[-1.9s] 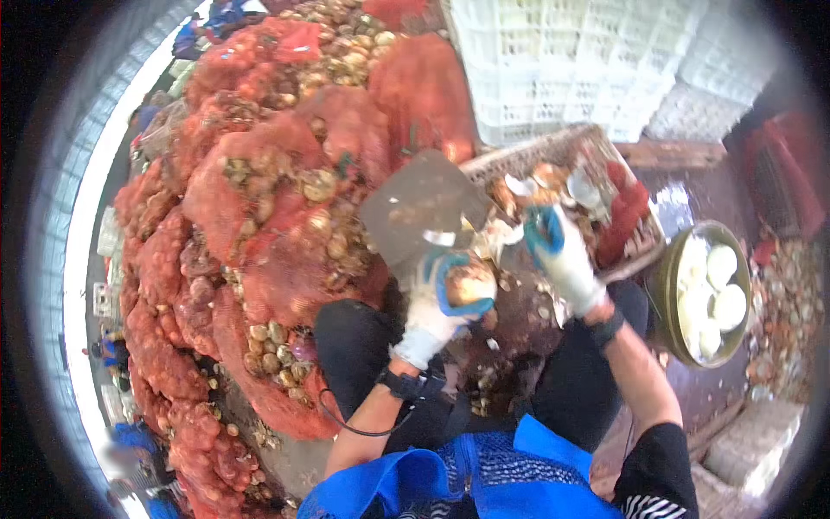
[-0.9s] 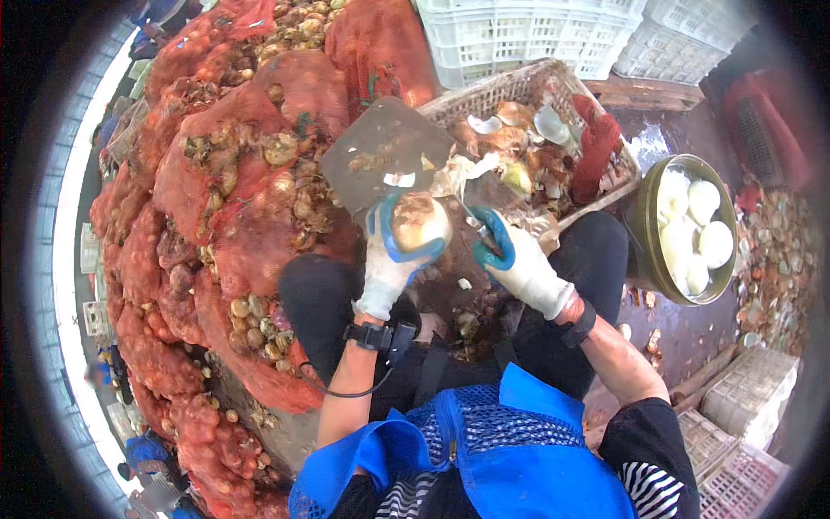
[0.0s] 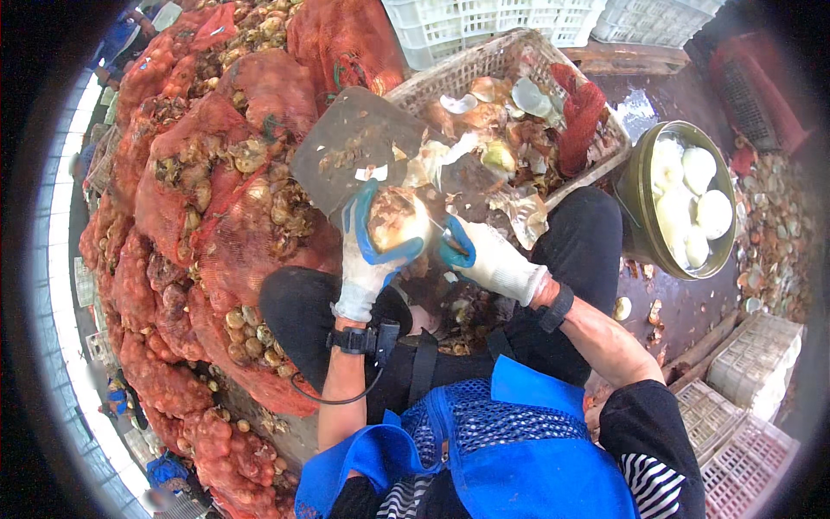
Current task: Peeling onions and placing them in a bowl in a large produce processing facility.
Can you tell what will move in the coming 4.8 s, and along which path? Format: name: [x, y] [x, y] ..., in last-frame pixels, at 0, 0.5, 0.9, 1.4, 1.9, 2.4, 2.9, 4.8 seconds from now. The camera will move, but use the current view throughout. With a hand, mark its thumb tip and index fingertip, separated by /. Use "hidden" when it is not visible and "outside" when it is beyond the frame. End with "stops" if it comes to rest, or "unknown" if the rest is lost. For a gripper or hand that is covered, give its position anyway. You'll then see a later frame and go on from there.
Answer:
small paring knife: [441, 228] [437, 229] [436, 225] [427, 213] [432, 220] [456, 209] [444, 225] [430, 218]
left hand: [420, 245]/[372, 192] [417, 249]/[371, 197] [418, 247]/[374, 192] [411, 240]/[375, 186] [409, 237]/[375, 186] [403, 229]/[369, 185] [399, 227]/[367, 183] [411, 227]/[373, 175]
right hand: [447, 255]/[452, 240] [439, 254]/[444, 237] [438, 245]/[446, 231] [435, 240]/[439, 228] [437, 249]/[442, 240] [452, 245]/[456, 234] [449, 265]/[457, 248] [432, 236]/[431, 222]

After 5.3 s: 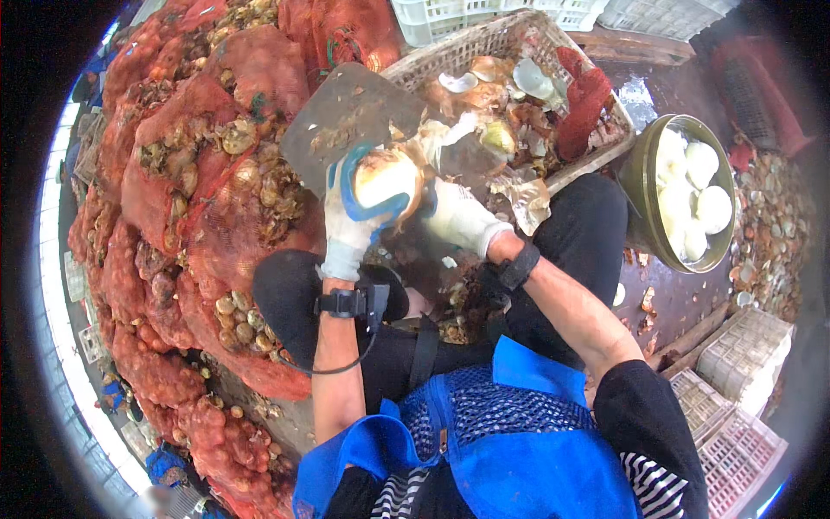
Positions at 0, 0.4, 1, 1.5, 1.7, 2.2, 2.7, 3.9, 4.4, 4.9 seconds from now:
large pale onion: [386, 183] [369, 199] [377, 195] [380, 195] [376, 197] [375, 197] [359, 202] [405, 200] [395, 192] [390, 186]
small paring knife: [443, 197] [456, 194] [423, 215] [462, 195] [445, 167] [427, 144] [449, 128] [442, 196] [447, 207] [457, 218]
left hand: [404, 200]/[371, 150] [384, 206]/[335, 176] [390, 211]/[347, 174] [396, 206]/[347, 174] [400, 208]/[346, 177] [386, 204]/[341, 178] [351, 204]/[327, 184] [422, 215]/[375, 173] [401, 198]/[372, 168] [377, 184]/[359, 169]
right hand: [426, 214]/[428, 201] [463, 233]/[469, 223] [440, 252]/[445, 221] [459, 230]/[466, 211] [430, 195]/[441, 197] [415, 170]/[425, 174] [424, 148]/[435, 133] [444, 219]/[454, 227] [448, 239]/[457, 240] [455, 251]/[470, 239]

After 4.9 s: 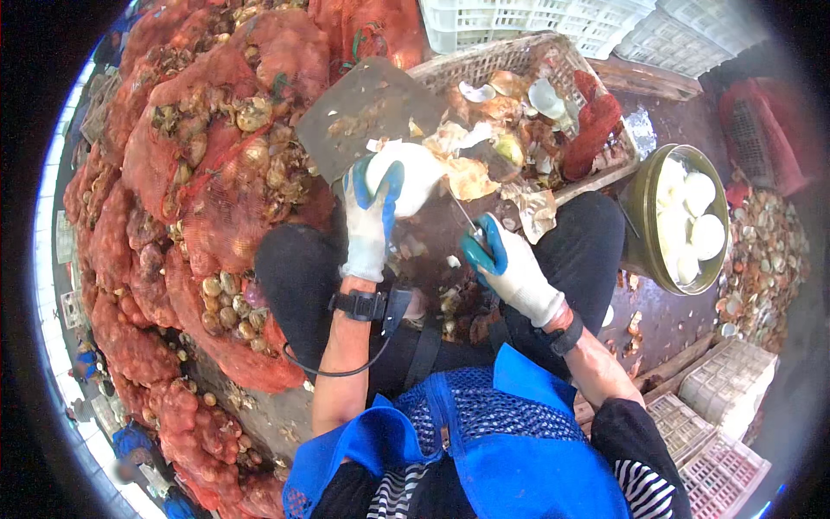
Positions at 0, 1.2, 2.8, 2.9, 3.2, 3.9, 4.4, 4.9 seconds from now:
large pale onion: [403, 179] [399, 174] [414, 166] [416, 166] [424, 169] [411, 177] [406, 182] [398, 186]
small paring knife: [467, 218] [451, 199] [471, 192] [474, 191] [479, 186] [453, 203] [464, 202] [475, 191]
left hand: [392, 175]/[374, 159] [388, 169]/[373, 160] [421, 170]/[388, 144] [426, 170]/[391, 145] [437, 176]/[397, 146] [430, 188]/[388, 155] [422, 189]/[388, 159] [404, 190]/[377, 163]
right hand: [462, 250]/[476, 241] [462, 230]/[464, 202] [471, 217]/[480, 206] [471, 215]/[479, 207] [478, 204]/[481, 175] [449, 230]/[457, 178] [457, 222]/[459, 178] [467, 201]/[462, 173]

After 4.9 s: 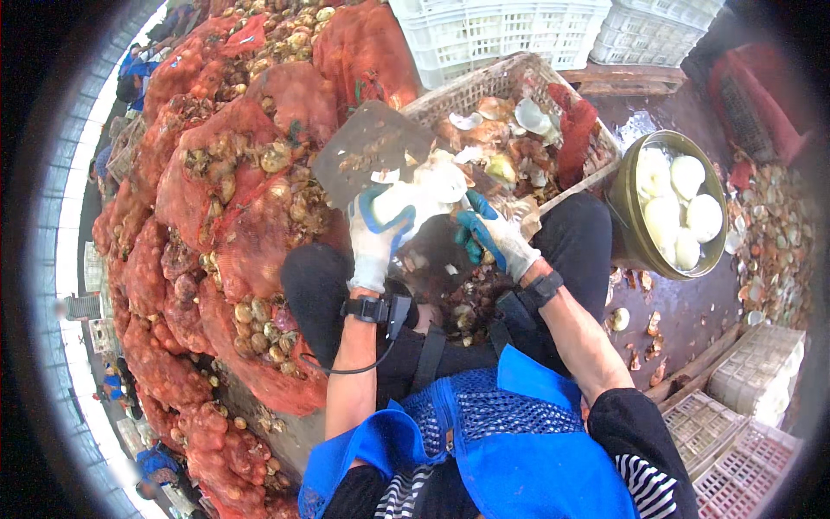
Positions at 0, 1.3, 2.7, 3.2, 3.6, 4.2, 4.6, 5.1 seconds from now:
large pale onion: [401, 208] [418, 206] [382, 227] [385, 230] [384, 230] [384, 219] [387, 221] [379, 224]
small paring knife: [466, 205] [452, 179] [444, 184] [440, 144] [408, 203] [407, 192] [413, 177] [440, 180]
left hand: [406, 211]/[381, 190] [432, 218]/[411, 187] [374, 218]/[374, 208] [370, 224]/[379, 211] [375, 223]/[375, 210] [385, 210]/[376, 199] [386, 216]/[380, 201] [361, 222]/[371, 199]
right hand: [458, 214]/[455, 192] [447, 200]/[452, 189] [437, 218]/[449, 206] [438, 177]/[449, 153] [413, 231]/[418, 203] [420, 218]/[422, 196] [416, 194]/[422, 182] [431, 196]/[437, 174]

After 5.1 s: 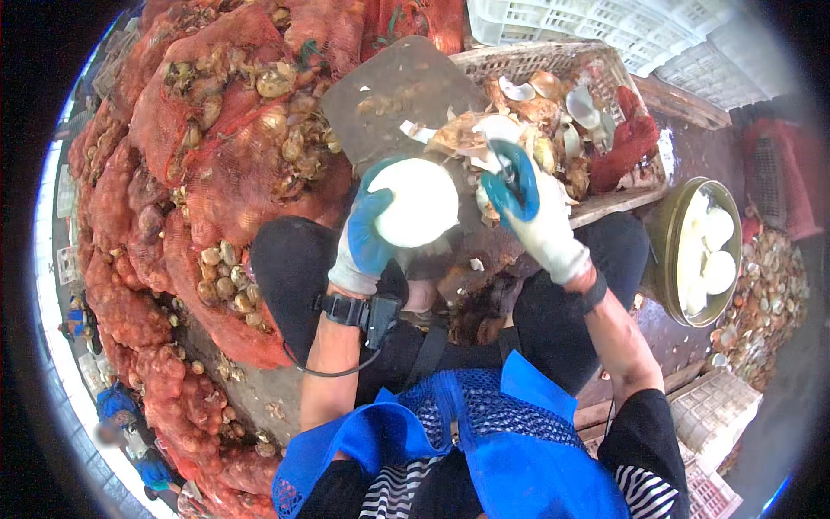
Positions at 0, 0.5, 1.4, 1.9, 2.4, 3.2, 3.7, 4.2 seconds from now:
large pale onion: [414, 202] [417, 201] [389, 210] [430, 215] [692, 285] [712, 258] stops
small paring knife: [497, 162] [474, 184] [481, 188] [496, 189] [535, 175] [584, 160] [521, 120] [475, 163]
left hand: [385, 190]/[398, 160] [399, 196]/[398, 161] [324, 221]/[370, 176] [403, 203]/[424, 179] [619, 339]/[638, 250] [418, 153]/[425, 152] [403, 150]/[406, 149] [243, 208]/[244, 201]
right hand: [482, 179]/[492, 152] [455, 211]/[465, 179] [466, 221]/[472, 174] [476, 234]/[486, 175] [716, 312]/[699, 282] [567, 183]/[569, 162] [522, 130]/[525, 117] [488, 184]/[479, 152]

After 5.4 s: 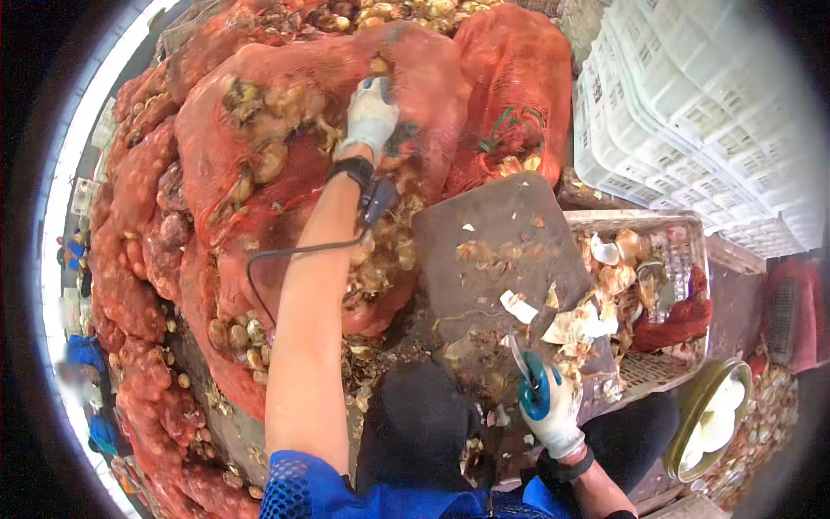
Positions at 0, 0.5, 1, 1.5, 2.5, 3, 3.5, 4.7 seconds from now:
small paring knife: [523, 363] [522, 370] [521, 360] [612, 313] [555, 312] [592, 324] [590, 320] [571, 366]
brown-skinned onion: hidden [406, 110] [405, 173] [480, 293] [529, 337] [514, 326] [531, 339] [535, 334]
left hand: [393, 97]/[390, 84] [435, 138]/[427, 93] [411, 182]/[398, 142] [486, 317]/[484, 244] [526, 373]/[528, 302] [520, 347]/[508, 289] [534, 367]/[528, 304] [542, 362]/[531, 298]
right hand: [528, 391]/[532, 356] [528, 393]/[528, 362] [524, 385]/[528, 354] [597, 338]/[614, 306] [545, 341]/[560, 319] [582, 342]/[590, 309] [583, 340]/[587, 318] [558, 403]/[555, 393]

